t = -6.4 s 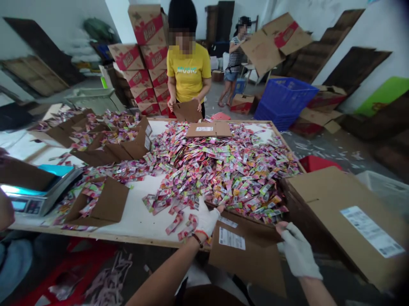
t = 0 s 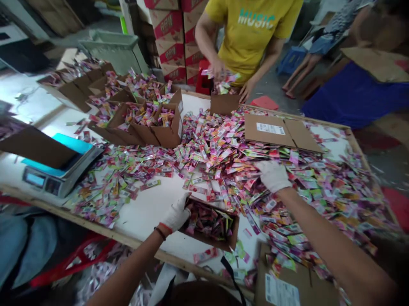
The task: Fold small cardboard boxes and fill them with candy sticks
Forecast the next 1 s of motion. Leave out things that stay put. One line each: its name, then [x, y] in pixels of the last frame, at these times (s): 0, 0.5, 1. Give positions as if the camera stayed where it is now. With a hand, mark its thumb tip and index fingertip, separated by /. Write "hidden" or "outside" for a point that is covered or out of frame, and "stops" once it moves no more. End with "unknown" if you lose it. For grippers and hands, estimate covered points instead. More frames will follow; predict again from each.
left hand: [193, 206]/[193, 194] [187, 196]/[193, 195] [202, 233]/[203, 226]
right hand: [262, 171]/[256, 165] [212, 220]/[206, 213] [244, 211]/[238, 205]

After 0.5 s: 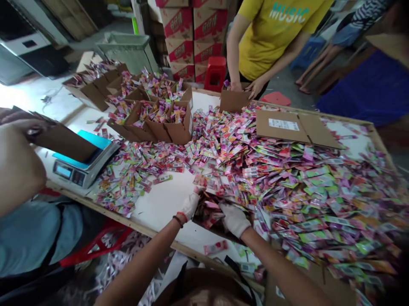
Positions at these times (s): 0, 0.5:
left hand: [200, 189]/[204, 189] [213, 225]/[214, 219]
right hand: [223, 213]/[217, 207] [256, 206]/[249, 201]

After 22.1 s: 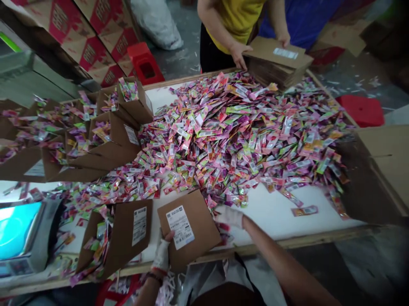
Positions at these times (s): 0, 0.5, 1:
small brown cardboard box: [189, 228] [193, 228] [204, 232]

